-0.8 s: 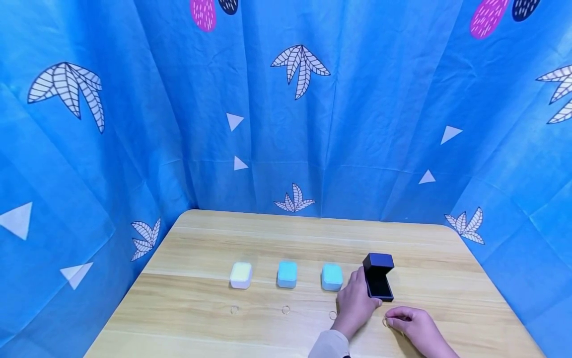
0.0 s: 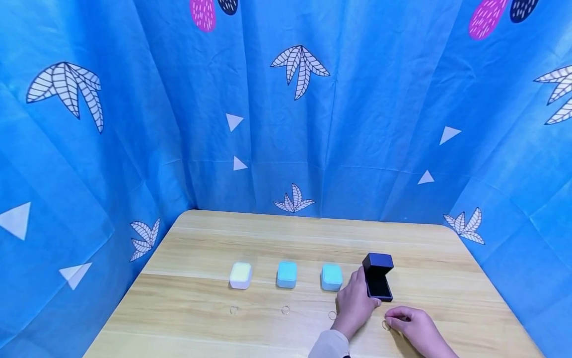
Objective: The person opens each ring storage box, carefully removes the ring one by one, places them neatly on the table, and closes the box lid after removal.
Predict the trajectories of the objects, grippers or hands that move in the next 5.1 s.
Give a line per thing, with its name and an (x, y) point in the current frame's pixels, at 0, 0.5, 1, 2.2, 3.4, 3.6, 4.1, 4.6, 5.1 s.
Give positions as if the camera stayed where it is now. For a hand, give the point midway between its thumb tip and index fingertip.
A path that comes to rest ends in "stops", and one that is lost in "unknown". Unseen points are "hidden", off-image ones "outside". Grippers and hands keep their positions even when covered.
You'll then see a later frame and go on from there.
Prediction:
right hand: (384, 320) (388, 298) (393, 270) (383, 261) (385, 267) (385, 268) (387, 277) (385, 281) unknown

